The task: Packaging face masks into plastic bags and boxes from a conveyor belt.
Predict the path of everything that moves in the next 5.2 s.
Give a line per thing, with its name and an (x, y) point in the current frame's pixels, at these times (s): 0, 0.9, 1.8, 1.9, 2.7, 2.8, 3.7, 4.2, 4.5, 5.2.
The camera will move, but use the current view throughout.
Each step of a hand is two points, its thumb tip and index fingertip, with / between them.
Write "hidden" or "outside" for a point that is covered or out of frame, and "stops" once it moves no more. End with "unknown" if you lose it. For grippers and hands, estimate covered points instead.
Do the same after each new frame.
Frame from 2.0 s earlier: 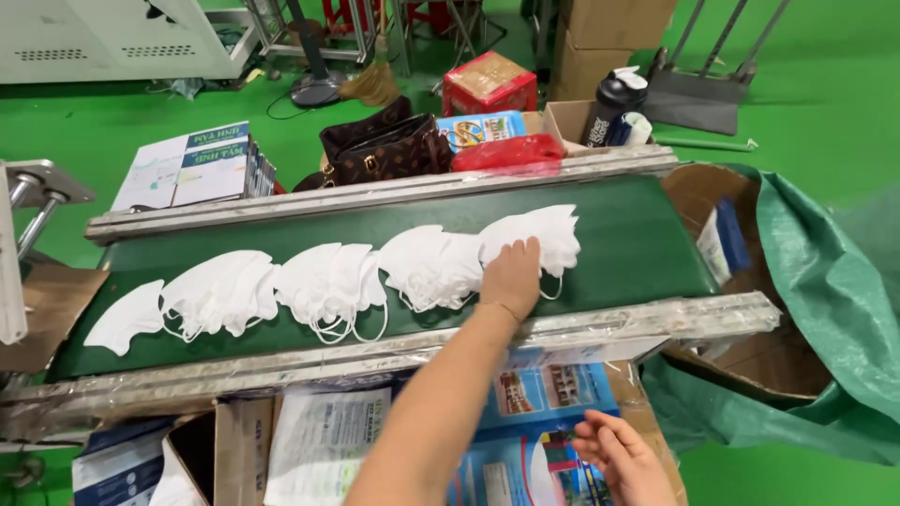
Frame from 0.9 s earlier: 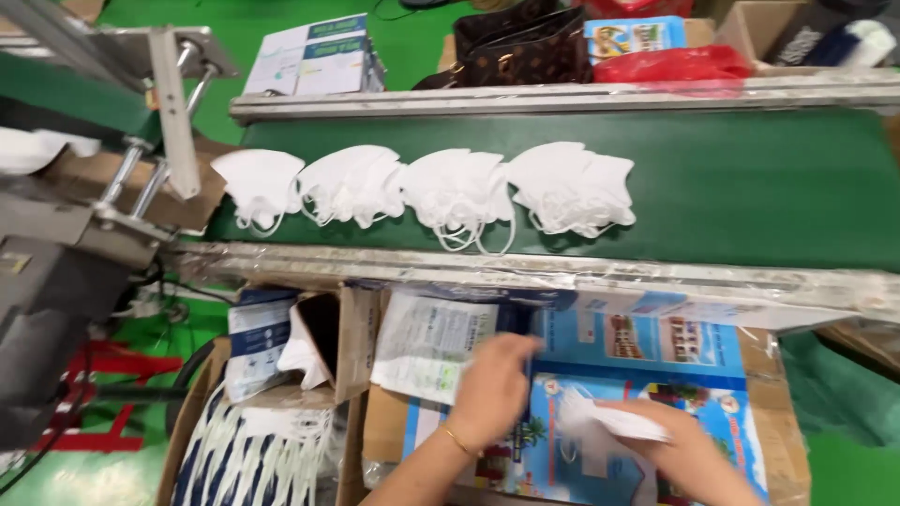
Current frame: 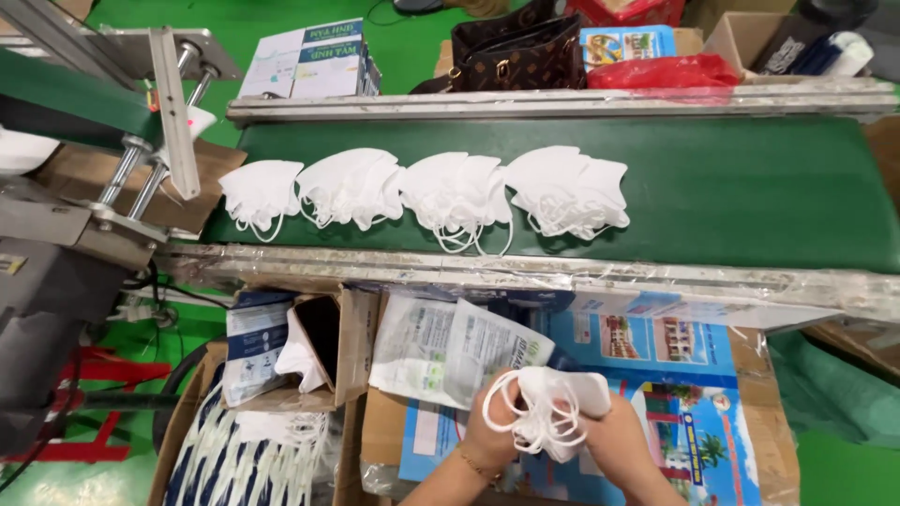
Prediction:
stack of white face masks: (567, 191) (567, 191) (567, 191) (567, 191) (632, 354) (616, 359) (594, 418) (568, 395) (553, 434) (590, 399)
white and navy mask bag: (499, 354) (546, 410) (565, 424) (616, 377) hidden hidden hidden hidden hidden hidden
white and navy mask bag: (419, 347) (419, 347) (419, 347) (419, 347) (419, 347) (419, 347) (419, 347) (431, 353) (448, 345) (526, 395)
left hand: (549, 408)/(542, 387) (519, 359)/(522, 363) (577, 399)/(572, 386) (580, 330)/(577, 310) (589, 376)/(596, 332) (569, 382)/(557, 313) (511, 361)/(522, 339) (480, 342)/(475, 340) (506, 358)/(501, 356) (541, 380)/(540, 373)
right hand: (558, 411)/(562, 392) (566, 453)/(560, 396) (606, 423)/(613, 421) (657, 406)/(656, 403) (653, 382)/(651, 345) (635, 386)/(638, 358) (610, 422)/(598, 402) (595, 414)/(584, 383) (566, 442)/(558, 403) (578, 423)/(569, 411)

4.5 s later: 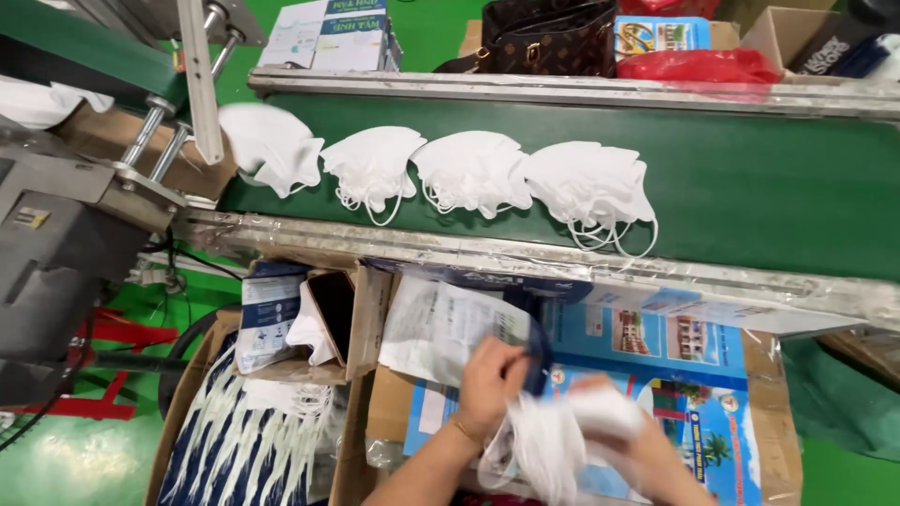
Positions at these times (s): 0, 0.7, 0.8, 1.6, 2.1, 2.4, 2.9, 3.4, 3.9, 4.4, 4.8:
stack of white face masks: (565, 436) (601, 405) (593, 406) hidden hidden hidden hidden hidden hidden hidden hidden
stack of white face masks: (586, 184) (586, 184) (586, 184) (586, 184) (586, 184) (608, 196) (707, 296) (626, 391) (616, 401) (606, 395) (543, 413)
white and navy mask bag: (471, 337) (542, 393) (549, 420) (570, 425) (598, 394) (817, 247) (881, 192) stops
white and navy mask bag: hidden (462, 342) (462, 342) (462, 342) (462, 342) (462, 342) (462, 342) (462, 342) (462, 342) (450, 344) (488, 348)
left hand: (518, 358)/(513, 356) (556, 381)/(555, 374) (560, 378)/(556, 345) (561, 387)/(554, 382) (570, 353)/(567, 337) (636, 231)/(586, 174) (615, 313)/(630, 293) (567, 421)/(601, 358) (549, 380)/(571, 350) (500, 339)/(494, 341) (545, 403)/(538, 384)
right hand: (572, 446)/(566, 407) (584, 429)/(576, 417) (583, 435)/(572, 420) (591, 427)/(593, 399) (654, 395)/(650, 397) (698, 393)/(678, 367) (727, 387)/(708, 342) (591, 415)/(615, 372) (612, 421)/(608, 398) (632, 421)/(615, 384) (556, 416)/(563, 391)

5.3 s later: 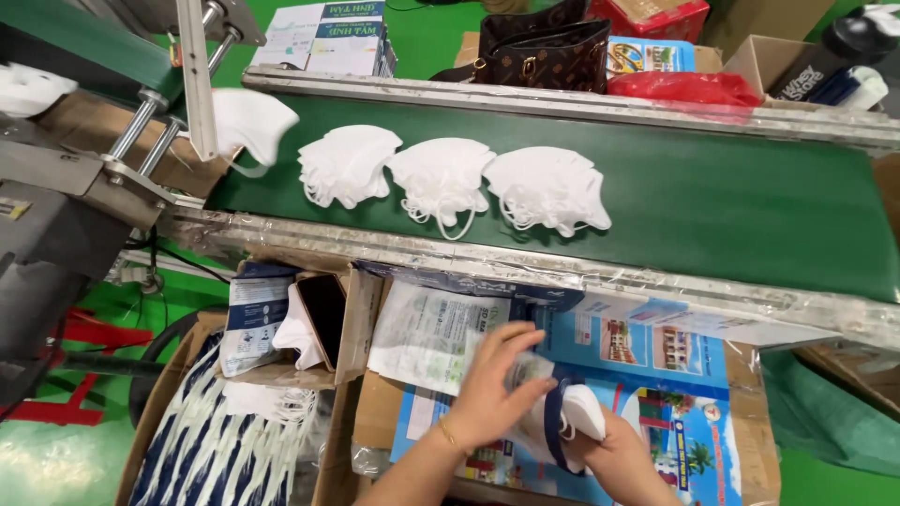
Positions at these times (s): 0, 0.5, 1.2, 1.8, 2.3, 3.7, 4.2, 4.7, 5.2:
stack of white face masks: (547, 188) (547, 188) (547, 188) (592, 181) (651, 342) (635, 387) (591, 382) (551, 418) (580, 394)
white and navy mask bag: (532, 401) (541, 427) (573, 414) (852, 236) stops
white and navy mask bag: (436, 337) (436, 337) (436, 337) (436, 337) (436, 337) (448, 342) (446, 345) (495, 348) (498, 371)
left hand: (547, 382)/(538, 339) (550, 394)/(543, 381) (568, 395)/(558, 383) (606, 228)/(592, 168) (588, 359)/(597, 325) (513, 365)/(505, 344) (513, 354)/(508, 341) (543, 395)/(540, 376) (546, 387)/(534, 385)
right hand: (567, 435)/(558, 419) (575, 428)/(578, 410) (590, 421)/(600, 423) (650, 389)/(634, 373) (659, 369)/(645, 330) (649, 392)/(644, 379) (609, 407)/(594, 373) (553, 435)/(551, 411) (571, 401)/(571, 382)

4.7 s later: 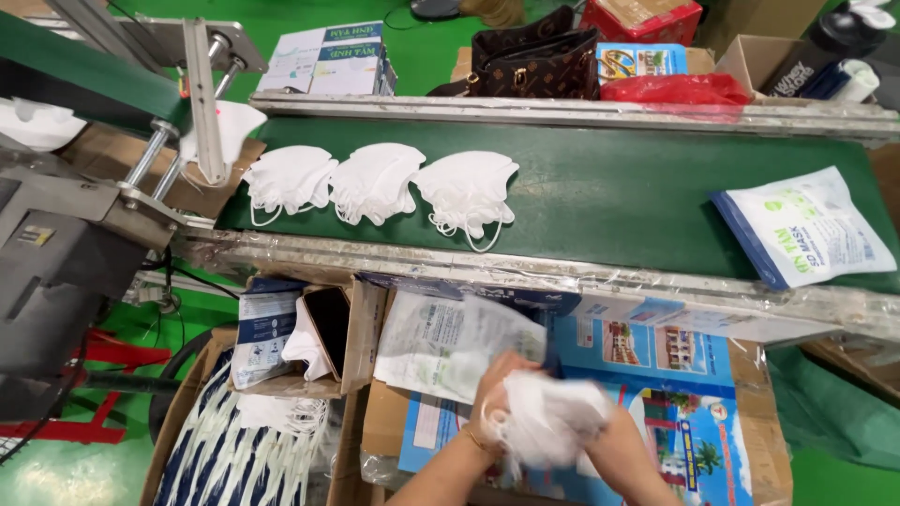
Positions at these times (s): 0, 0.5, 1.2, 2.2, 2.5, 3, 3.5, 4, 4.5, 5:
stack of white face masks: (548, 416) (584, 391) (583, 417) hidden hidden hidden hidden hidden hidden hidden
stack of white face masks: (465, 190) (465, 190) (465, 190) (465, 190) (465, 190) (602, 194) (611, 384) (603, 409) (639, 402) (567, 423)
white and navy mask bag: (492, 349) (491, 372) (528, 444) (568, 433) (643, 344) (841, 230) stops
white and navy mask bag: (418, 342) (418, 342) (418, 342) (418, 342) (418, 342) (418, 342) (418, 342) (418, 342) (446, 350) (470, 336)
left hand: (546, 398)/(543, 379) (549, 390)/(537, 389) (559, 405)/(549, 389) (564, 405)/(554, 395) (556, 304)/(550, 281) (582, 214)/(584, 188) (569, 393)/(545, 305) (582, 422)/(612, 372) (494, 364)/(495, 341) (527, 372)/(519, 365)
right hand: (558, 439)/(556, 414) (576, 405)/(576, 386) (581, 454)/(568, 442) (586, 418)/(591, 418) (673, 388)/(665, 386) (689, 395)/(673, 380) (633, 398)/(656, 370) (594, 420)/(606, 384) (659, 399)/(654, 391) (568, 426)/(566, 385)

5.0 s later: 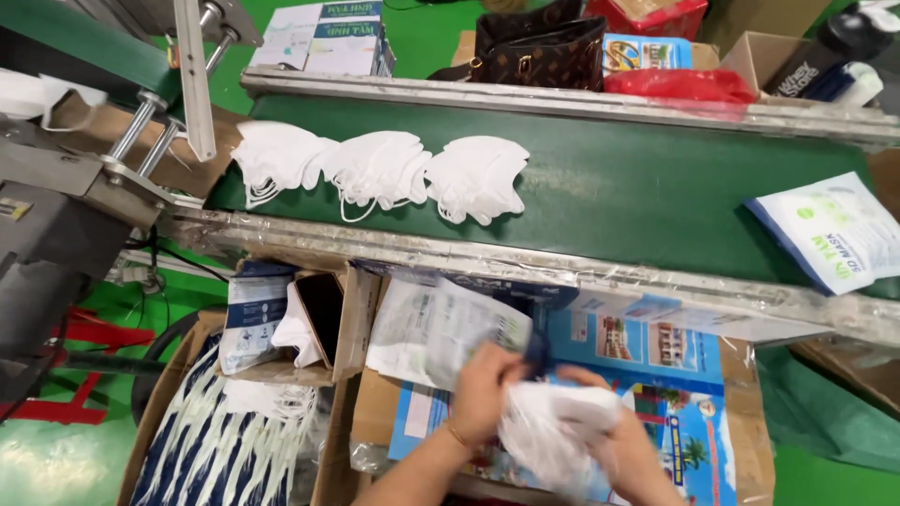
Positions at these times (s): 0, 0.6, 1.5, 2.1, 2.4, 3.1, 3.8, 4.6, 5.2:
stack of white face masks: (558, 426) (581, 401) hidden hidden hidden hidden hidden hidden hidden
stack of white face masks: (477, 177) (477, 177) (477, 177) (477, 177) (579, 182) (588, 393) (609, 430) (545, 441) (580, 408)
white and navy mask bag: (478, 335) (529, 405) (550, 445) (769, 280) (848, 228) stops
white and navy mask bag: (405, 332) (405, 332) (405, 332) (405, 332) (405, 332) (405, 332) (405, 332) (469, 342) (506, 382)
left hand: (523, 374)/(515, 366) (547, 380)/(539, 356) (559, 413)/(556, 405) (550, 245)/(524, 198) (567, 213)/(569, 183) (558, 417)/(581, 365) (514, 362)/(527, 338) (507, 367)/(499, 367) (548, 407)/(545, 402)
right hand: (559, 429)/(559, 388) (565, 430)/(558, 426) (574, 424)/(568, 412) (720, 381)/(702, 351) (671, 400)/(652, 384) (579, 420)/(599, 381) (639, 435)/(626, 417) (556, 443)/(559, 408) (560, 425)/(554, 417)

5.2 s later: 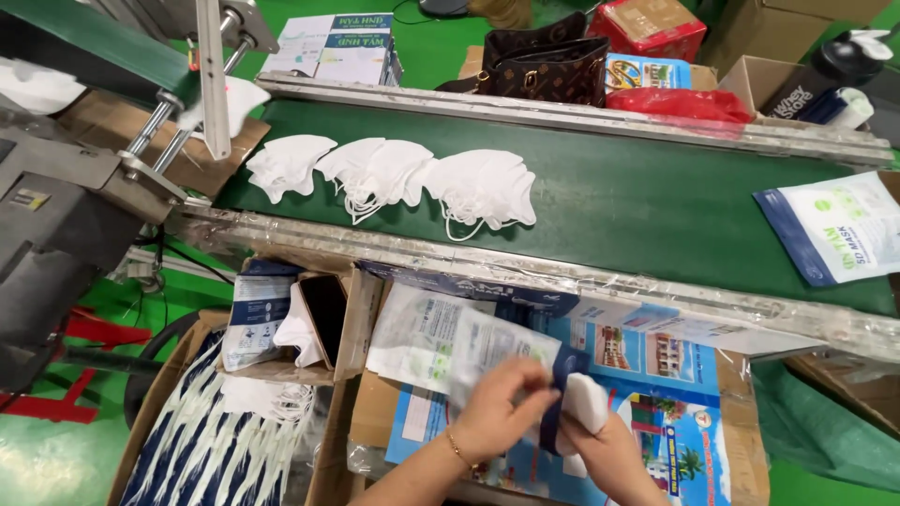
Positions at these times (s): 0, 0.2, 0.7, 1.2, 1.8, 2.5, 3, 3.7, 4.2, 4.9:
stack of white face masks: (585, 403) (576, 424) hidden hidden hidden hidden hidden hidden hidden hidden
stack of white face masks: (480, 187) (480, 187) (480, 187) (480, 187) (480, 187) (608, 306) (581, 397) (597, 391) (735, 449) (534, 405)
white and navy mask bag: (517, 372) (538, 414) (533, 406) (552, 432) (691, 293) (847, 192) (847, 192) hidden hidden hidden
white and navy mask bag: (419, 337) (419, 337) (419, 337) (419, 337) (419, 337) (419, 337) (419, 337) (419, 337) (452, 335) (508, 329)
left hand: (555, 401)/(551, 396) (553, 382)/(552, 377) (529, 352)/(527, 353) (558, 416)/(554, 404) (506, 249)/(493, 223) (571, 316)/(578, 299) (562, 421)/(581, 347) (561, 389)/(591, 347) (506, 360)/(499, 332) (532, 373)/(521, 368)
right hand: (565, 421)/(559, 412) (570, 453)/(554, 409) (567, 433)/(572, 412) (567, 423)/(562, 412) (704, 360)/(685, 343) (702, 382)/(663, 330) (580, 416)/(596, 376) (578, 415)/(597, 369) (614, 405)/(611, 381) (557, 423)/(565, 394)

